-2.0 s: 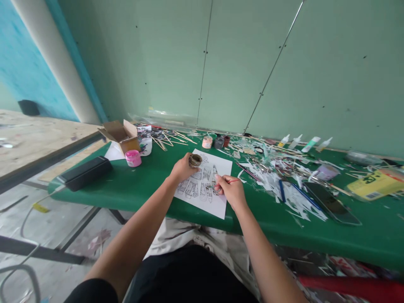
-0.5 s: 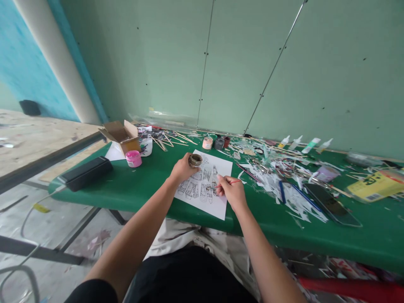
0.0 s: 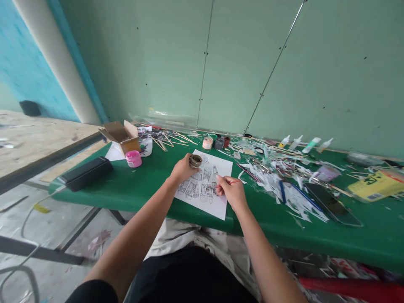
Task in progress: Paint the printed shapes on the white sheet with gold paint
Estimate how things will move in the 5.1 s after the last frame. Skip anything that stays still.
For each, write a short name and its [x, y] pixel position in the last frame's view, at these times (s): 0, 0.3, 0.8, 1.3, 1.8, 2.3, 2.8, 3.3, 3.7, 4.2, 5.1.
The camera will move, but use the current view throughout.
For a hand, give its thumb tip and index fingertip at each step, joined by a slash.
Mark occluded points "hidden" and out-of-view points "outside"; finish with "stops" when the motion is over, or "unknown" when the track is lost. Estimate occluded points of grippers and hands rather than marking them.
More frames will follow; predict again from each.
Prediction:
small open jar of gold paint: [196, 161] [196, 161] [196, 161] [196, 161] [196, 161] [196, 161] [196, 161] [196, 161] [197, 161] [206, 171] [199, 163]
left hand: [198, 170]/[194, 157] [198, 170]/[194, 158] [198, 170]/[194, 157] [198, 170]/[194, 158] [198, 170]/[194, 158] [198, 170]/[194, 158] [198, 170]/[194, 158] [198, 170]/[194, 158] [199, 170]/[197, 157] [204, 177]/[211, 163] [202, 173]/[201, 158]
right hand: [216, 175]/[218, 187] [216, 175]/[219, 188] [217, 174]/[218, 187] [216, 175]/[218, 187] [222, 172]/[219, 186] [217, 174]/[219, 187] [216, 175]/[219, 188] [215, 176]/[218, 189] [221, 174]/[222, 186] [221, 173]/[219, 179] [229, 172]/[226, 184]

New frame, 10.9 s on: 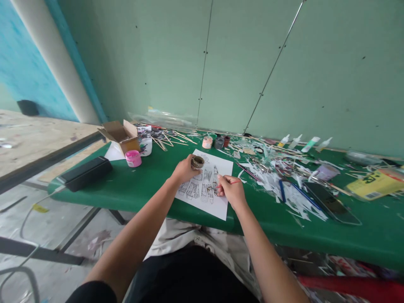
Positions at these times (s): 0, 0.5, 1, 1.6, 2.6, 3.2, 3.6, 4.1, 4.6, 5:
small open jar of gold paint: [198, 163] [198, 163] [197, 163] [198, 163] [205, 173] [201, 166] stops
left hand: [200, 172]/[197, 159] [200, 172]/[197, 159] [200, 172]/[197, 159] [200, 172]/[197, 159] [202, 177]/[213, 167] [202, 175]/[204, 159] stops
right hand: [216, 174]/[220, 187] [216, 175]/[219, 187] [216, 175]/[219, 187] [217, 175]/[220, 187] [217, 176]/[216, 176] [223, 171]/[222, 185] [218, 173]/[221, 187] stops

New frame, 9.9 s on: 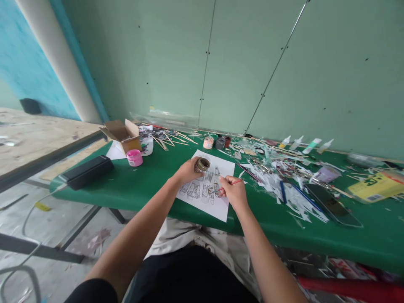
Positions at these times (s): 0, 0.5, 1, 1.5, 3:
left hand: [203, 174]/[203, 161] [203, 174]/[203, 161] [203, 174]/[202, 160] [202, 174]/[202, 160] [199, 170]/[194, 160]

